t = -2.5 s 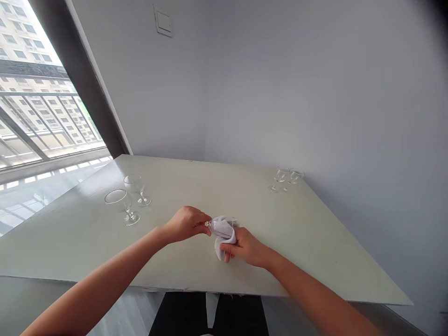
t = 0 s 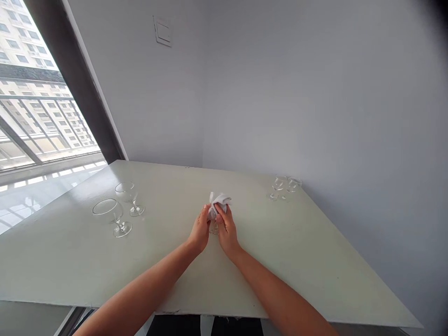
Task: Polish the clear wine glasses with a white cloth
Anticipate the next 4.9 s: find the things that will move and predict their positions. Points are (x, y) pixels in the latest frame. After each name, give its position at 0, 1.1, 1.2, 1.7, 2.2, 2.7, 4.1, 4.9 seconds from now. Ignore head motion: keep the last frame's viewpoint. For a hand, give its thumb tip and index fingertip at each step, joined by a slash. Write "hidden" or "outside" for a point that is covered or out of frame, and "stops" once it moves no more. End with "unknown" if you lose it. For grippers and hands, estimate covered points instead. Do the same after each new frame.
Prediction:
white cloth: (218, 204) (225, 213) (216, 215) (219, 227) (211, 220) (209, 243) (218, 233) (213, 232)
clear wine glass: (214, 216) (196, 209) (195, 209) (197, 208) (196, 204) (200, 206) (264, 185) (264, 185)
right hand: (220, 215)/(215, 204) (232, 210)/(228, 208) (219, 220)/(216, 209) (217, 230)/(216, 226) (218, 215)/(212, 214) (214, 219)/(212, 211) (232, 212)/(231, 209) (217, 228)/(212, 227)

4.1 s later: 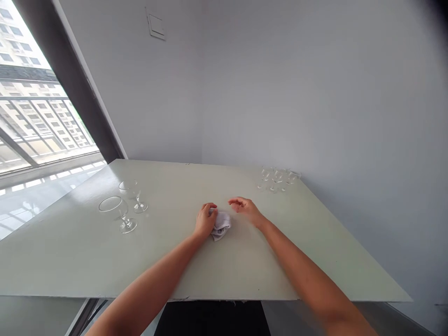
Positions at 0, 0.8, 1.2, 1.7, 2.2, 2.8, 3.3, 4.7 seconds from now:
white cloth: (221, 225) (216, 224) (225, 220) (234, 214) (224, 206) (226, 215) (222, 219) (243, 198)
clear wine glass: (134, 195) (134, 195) (135, 195) (196, 192) (214, 204) (222, 208) (218, 212) (204, 212)
left hand: (215, 210)/(217, 208) (144, 198)/(126, 205) (146, 196)/(128, 196) (198, 199)/(191, 193) (213, 208)/(211, 195) (217, 212)/(219, 203) (216, 221)/(214, 210) (201, 221)/(194, 231)
right hand: (234, 204)/(232, 202) (220, 220)/(215, 219) (235, 205)/(233, 210) (245, 198)/(245, 203) (227, 214)/(221, 201) (231, 212)/(227, 214) (227, 216)/(223, 216) (242, 210)/(231, 201)

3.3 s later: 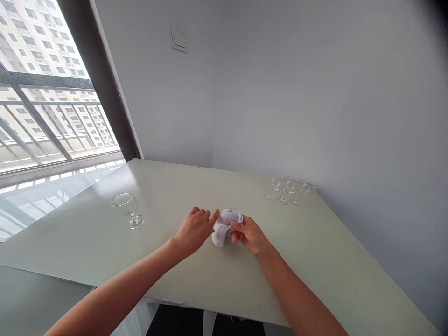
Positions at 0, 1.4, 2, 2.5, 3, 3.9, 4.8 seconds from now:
white cloth: (225, 226) (249, 207) (229, 221) (234, 217) (221, 232) (238, 210) hidden
clear wine glass: (223, 218) (208, 217) (222, 228) (236, 206) (229, 205) (205, 205) (209, 201)
left hand: (219, 227)/(218, 215) (204, 225)/(196, 234) (218, 234)/(220, 225) (227, 216)/(230, 198) (233, 214)/(233, 207) (214, 206)/(211, 206) (220, 207)/(216, 204)
right hand: (231, 223)/(227, 223) (247, 219)/(237, 209) (239, 210)/(229, 213) (239, 214)/(231, 211) (235, 217)/(227, 218) (231, 223)/(227, 214) unknown

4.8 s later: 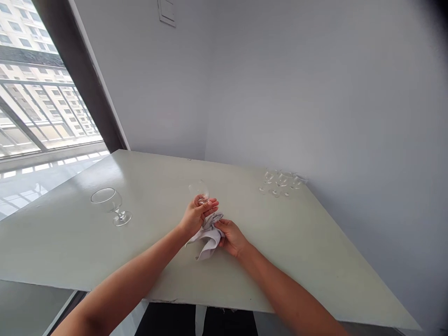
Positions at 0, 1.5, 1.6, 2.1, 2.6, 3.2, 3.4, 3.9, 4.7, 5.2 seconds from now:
white cloth: hidden (209, 264) (208, 265) (202, 263) (202, 232) (224, 217) (230, 211) (231, 214) (216, 207) (222, 217)
clear wine glass: (200, 196) (273, 185) (272, 185) (268, 187) stops
clear wine glass: (111, 204) (111, 204) (111, 204) (111, 204) (129, 201) (205, 190) (208, 194) (208, 194) (210, 200) (217, 203)
left hand: (212, 202)/(207, 199) (275, 196)/(271, 191) (274, 197)/(269, 191) (156, 220)/(136, 211) (139, 200)/(132, 196) (207, 197)/(201, 186) (206, 201)/(202, 188) (209, 200)/(200, 185) (209, 204)/(212, 191) (218, 212)/(216, 194)

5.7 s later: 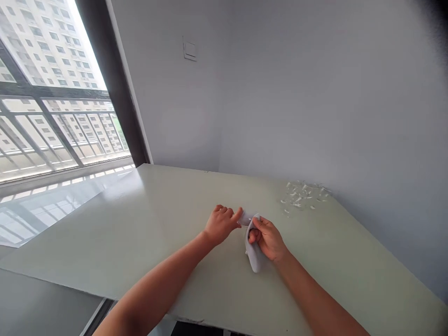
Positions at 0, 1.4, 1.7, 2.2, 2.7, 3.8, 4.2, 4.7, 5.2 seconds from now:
white cloth: (251, 238) (257, 233) (256, 236) (253, 236) (253, 229) (261, 209) (251, 218) (251, 222) (254, 223)
clear wine glass: (242, 218) (244, 221) (244, 218) (242, 216) (234, 224) (243, 215) (242, 215) (244, 219) (244, 224)
left hand: (241, 225)/(242, 210) (242, 228)/(237, 226) (238, 226)/(234, 223) (235, 219)/(236, 216) (224, 227)/(221, 230) (234, 217)/(231, 214) (234, 217)/(231, 213) (234, 222)/(232, 218) (236, 226)/(236, 222)
right hand: (253, 217)/(250, 224) (255, 219)/(252, 224) (254, 223)/(250, 226) (255, 217)/(252, 222) (257, 228)/(254, 231) (263, 212)/(263, 207) (261, 215)/(255, 225) (260, 236)/(247, 220) (256, 246)/(247, 237)

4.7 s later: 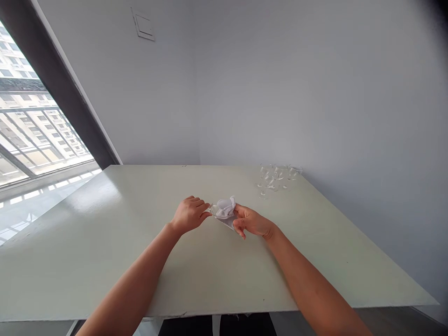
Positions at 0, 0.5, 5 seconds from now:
clear wine glass: (219, 209) (219, 214) (194, 195)
left hand: (211, 213)/(209, 209) (213, 217)/(213, 213) (192, 190)/(192, 190)
right hand: (234, 223)/(222, 209) (231, 233)/(223, 226) unknown

